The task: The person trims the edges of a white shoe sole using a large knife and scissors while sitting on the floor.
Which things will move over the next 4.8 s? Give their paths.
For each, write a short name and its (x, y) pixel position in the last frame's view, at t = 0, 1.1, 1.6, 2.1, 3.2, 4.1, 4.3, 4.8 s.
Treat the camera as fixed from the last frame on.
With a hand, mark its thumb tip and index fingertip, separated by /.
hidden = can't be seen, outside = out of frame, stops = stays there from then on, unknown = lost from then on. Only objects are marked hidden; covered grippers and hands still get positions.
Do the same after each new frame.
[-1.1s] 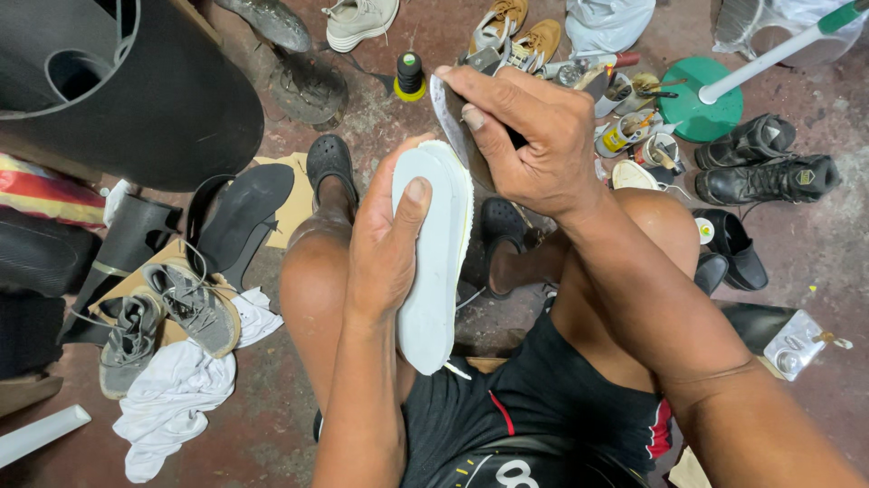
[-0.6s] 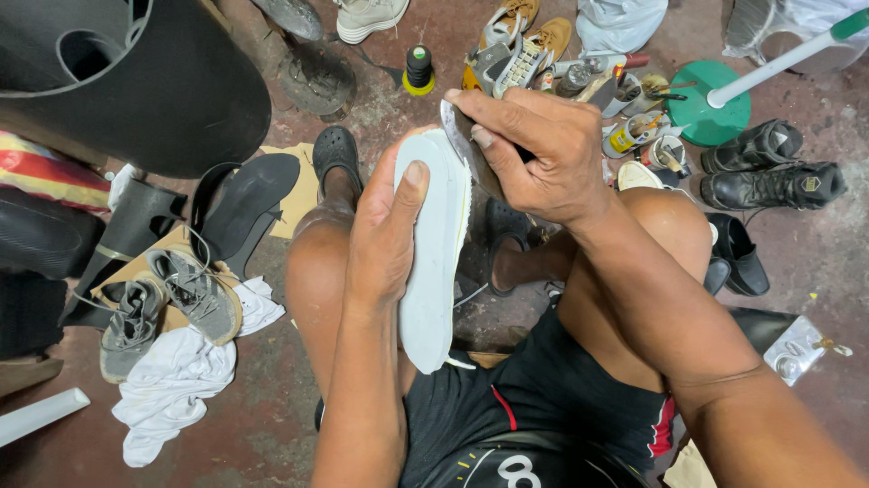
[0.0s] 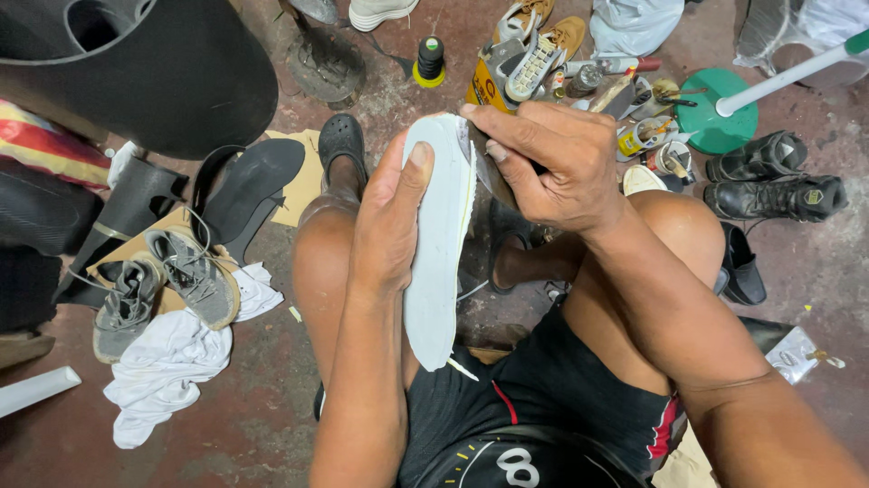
large knife with dark handle: (490, 163) (484, 164) (480, 170) (479, 163) (476, 166) (471, 163) (473, 165) (474, 172)
left hand: (421, 149)/(450, 126) (411, 142)/(440, 121) (404, 137)/(435, 121) (409, 139)/(437, 117) (420, 145)/(446, 125) (420, 147)/(443, 127) (418, 145)/(444, 127) (412, 141)/(441, 125)
right hand: (493, 143)/(475, 108) (485, 148)/(491, 133) (481, 160)/(490, 146) (480, 149)/(488, 136) (478, 155)/(489, 146) (472, 158)/(490, 149) (473, 163)/(492, 156) (476, 162)/(493, 159)

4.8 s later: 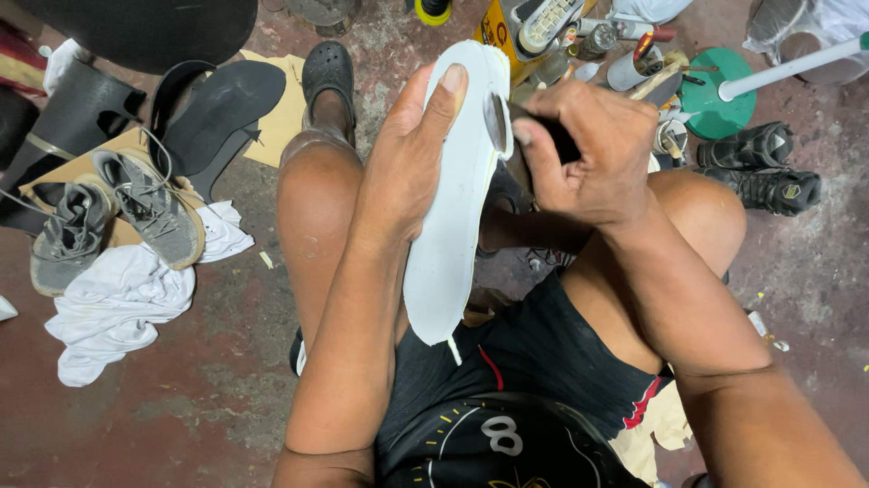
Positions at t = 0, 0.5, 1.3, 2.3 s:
white shoe sole: (455, 192) (463, 182) (455, 195) (465, 229)
large knife with dark handle: (516, 125) (517, 104) (585, 52) (693, 73)
left hand: (452, 75)/(482, 63) (443, 67)/(467, 41) (396, 56)/(507, 68) (432, 144)/(436, 145)
right hand: (520, 113)/(541, 112) (528, 95)/(544, 100) (527, 88)/(531, 9) (704, 26)/(637, 20)

